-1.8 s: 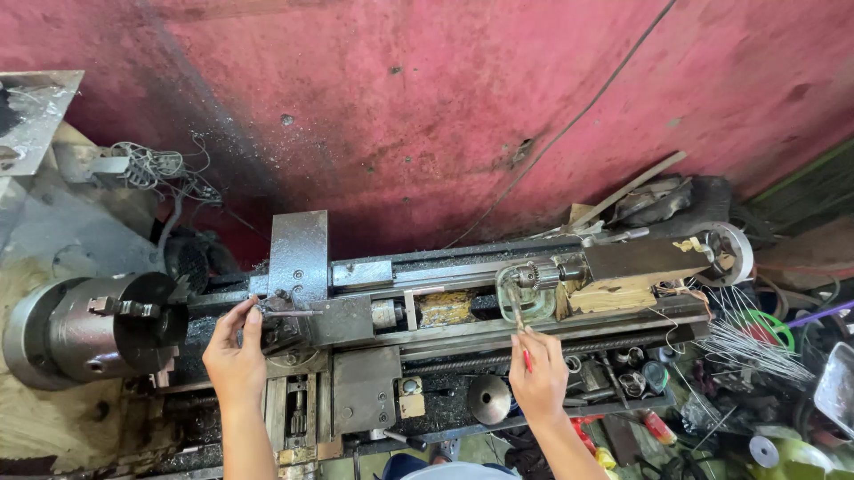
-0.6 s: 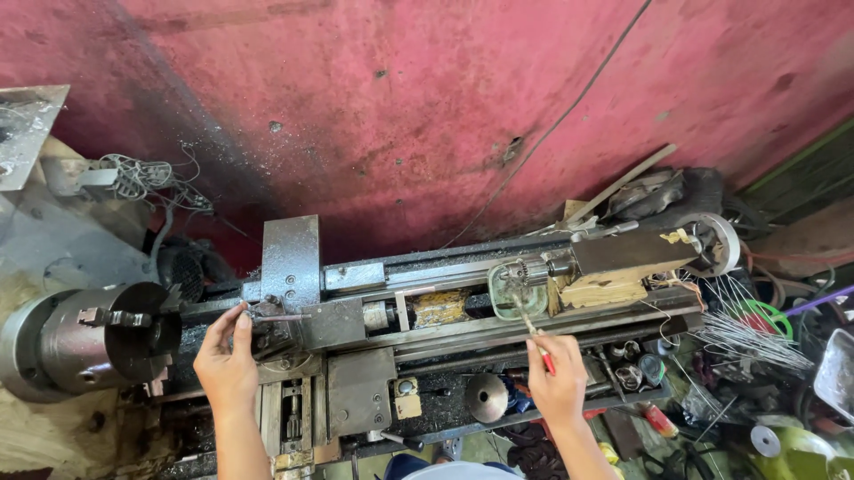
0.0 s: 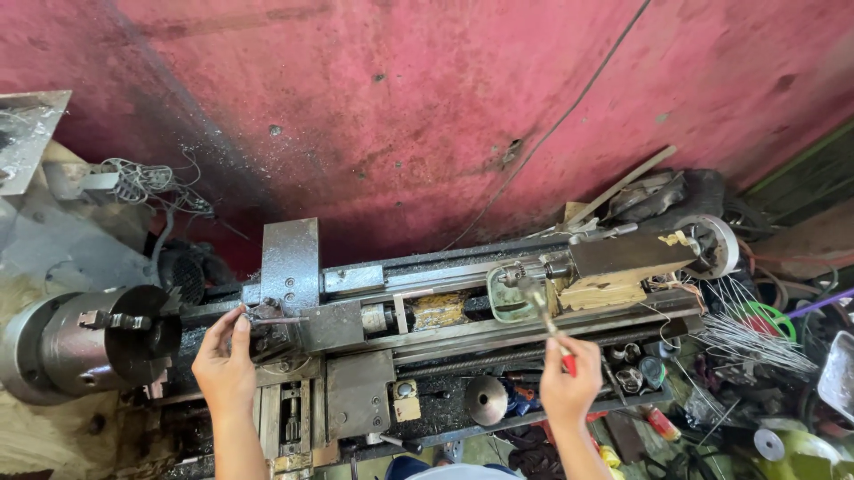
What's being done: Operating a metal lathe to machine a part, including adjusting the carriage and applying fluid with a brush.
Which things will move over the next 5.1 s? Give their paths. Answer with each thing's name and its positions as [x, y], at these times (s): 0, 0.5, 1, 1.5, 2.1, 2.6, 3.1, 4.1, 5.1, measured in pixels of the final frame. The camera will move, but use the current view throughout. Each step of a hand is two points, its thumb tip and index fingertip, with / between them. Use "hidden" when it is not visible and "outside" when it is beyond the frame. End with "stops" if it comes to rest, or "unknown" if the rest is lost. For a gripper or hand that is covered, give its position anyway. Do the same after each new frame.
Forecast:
red-tipped paintbrush: [550, 325] [581, 320] [589, 315] [594, 301] [586, 301] [579, 312] [575, 320] [524, 325] hidden
right hand: [552, 343]/[558, 338] [583, 332]/[590, 331] [593, 328]/[599, 327] [598, 309]/[606, 309] [591, 307]/[595, 307] [578, 325]/[584, 322] [574, 337]/[581, 334] [517, 352]/[516, 332] [477, 322]/[483, 302]

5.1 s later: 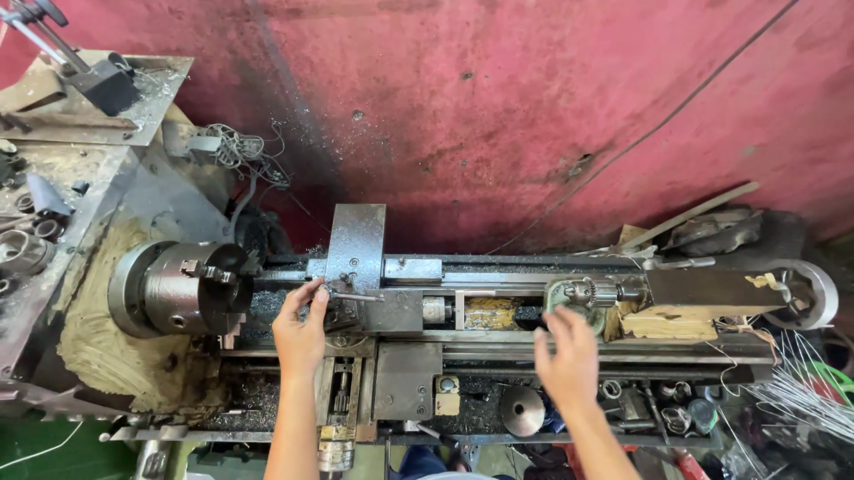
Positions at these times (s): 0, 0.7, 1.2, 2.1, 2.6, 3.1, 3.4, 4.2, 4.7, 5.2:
left hand: [322, 293]/[321, 282] [327, 293]/[322, 283] [320, 298]/[313, 287] [192, 257]/[193, 286] [190, 258]/[191, 290] [205, 348]/[237, 347] [210, 344]/[238, 343] [179, 314]/[206, 329] [177, 295]/[202, 312] [168, 331]/[198, 336]
right hand: [537, 331]/[546, 312] [470, 302]/[477, 295] [476, 327]/[477, 302] [471, 313]/[475, 303] [476, 321]/[476, 304] [479, 322]/[477, 303] [475, 318]/[476, 303] [472, 315]/[476, 306] [465, 330]/[477, 333] [468, 330]/[478, 331]

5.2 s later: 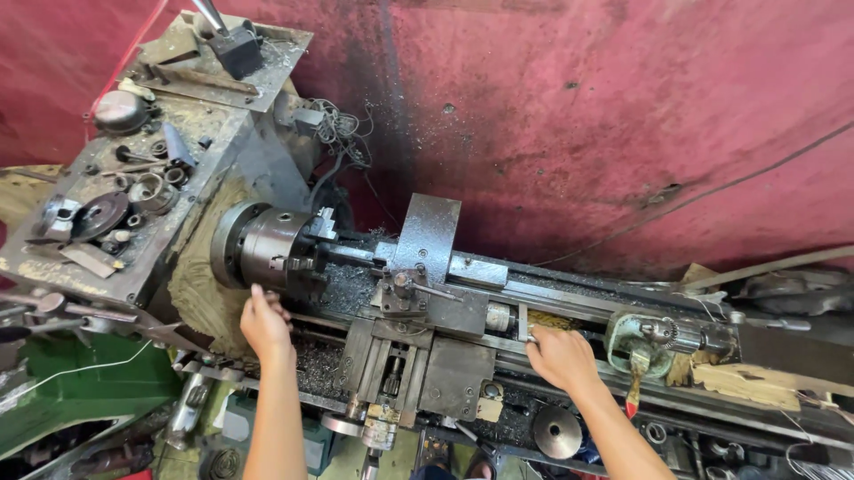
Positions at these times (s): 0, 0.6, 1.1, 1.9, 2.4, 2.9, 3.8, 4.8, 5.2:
left hand: [255, 289]/[278, 298] [296, 297]/[314, 293] [309, 300]/[316, 295] [306, 298]/[315, 296] [298, 296]/[315, 297] [303, 299]/[316, 299] [260, 311]/[271, 318] [267, 278]/[289, 294] [288, 252]/[288, 269]
right hand: [531, 346]/[539, 349] [534, 313]/[539, 305] [529, 343]/[535, 318] [527, 343]/[534, 321] [526, 342]/[535, 323] [526, 342]/[534, 321] [524, 332]/[533, 322] [525, 333]/[532, 320] [524, 335]/[534, 327]

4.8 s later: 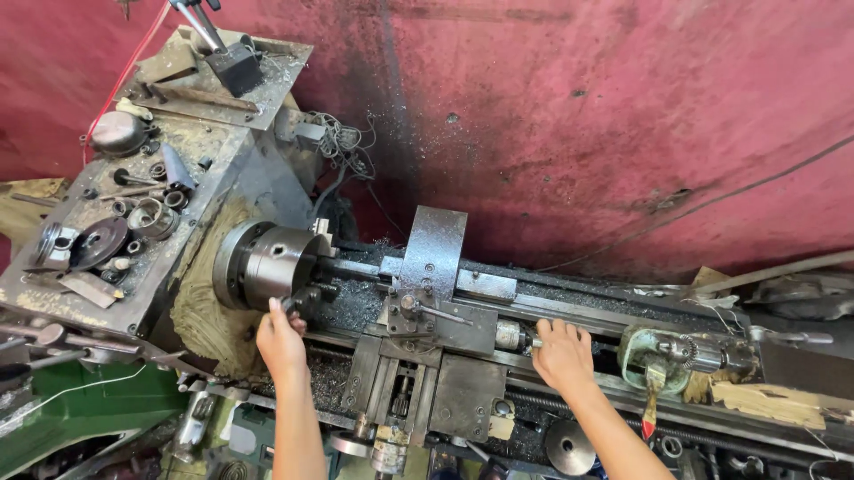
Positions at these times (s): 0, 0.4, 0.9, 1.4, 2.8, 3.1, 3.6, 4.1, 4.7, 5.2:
left hand: [272, 300]/[295, 315] [293, 275]/[294, 291] [297, 329]/[309, 319] [294, 320]/[302, 328] [289, 330]/[302, 327] [291, 326]/[301, 332] [304, 258]/[301, 270] [293, 342]/[286, 341] [294, 330]/[304, 330] [281, 274]/[295, 276]
right hand: [538, 350]/[544, 336] [537, 352]/[546, 342] [539, 361]/[546, 368] [547, 345]/[553, 339] [545, 346]/[551, 338] [547, 330]/[548, 316] [534, 347]/[541, 339] [543, 363]/[543, 361] [547, 345]/[543, 321] [534, 350]/[535, 331]

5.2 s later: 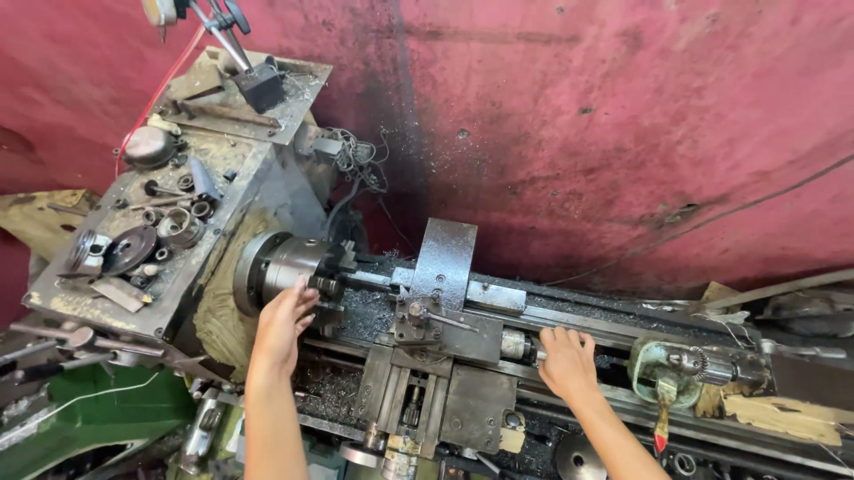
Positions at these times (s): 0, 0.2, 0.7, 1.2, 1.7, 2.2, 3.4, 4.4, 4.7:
left hand: [301, 281]/[314, 284] [289, 295]/[285, 293] [311, 337]/[328, 336] [297, 333]/[315, 337] [297, 297]/[293, 305] [305, 339]/[323, 338] stops

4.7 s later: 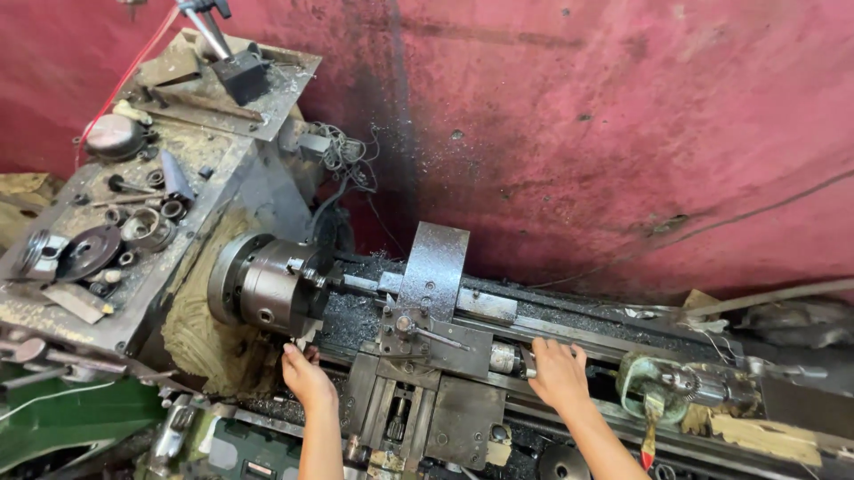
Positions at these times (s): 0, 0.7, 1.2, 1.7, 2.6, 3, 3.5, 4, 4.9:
left hand: [286, 348]/[301, 343] [264, 348]/[289, 352] [278, 329]/[293, 347] [279, 330]/[290, 338] [286, 327]/[294, 336] [282, 330]/[289, 332] [292, 353]/[299, 362] [291, 280]/[280, 328] [282, 339]/[291, 346]
right hand: [533, 382]/[538, 356] [535, 381]/[539, 356] [543, 353]/[542, 351] [544, 353]/[552, 353] [548, 378]/[554, 386] [548, 378]/[554, 385] [550, 379]/[553, 387] [541, 387]/[547, 396] [536, 362]/[542, 360]

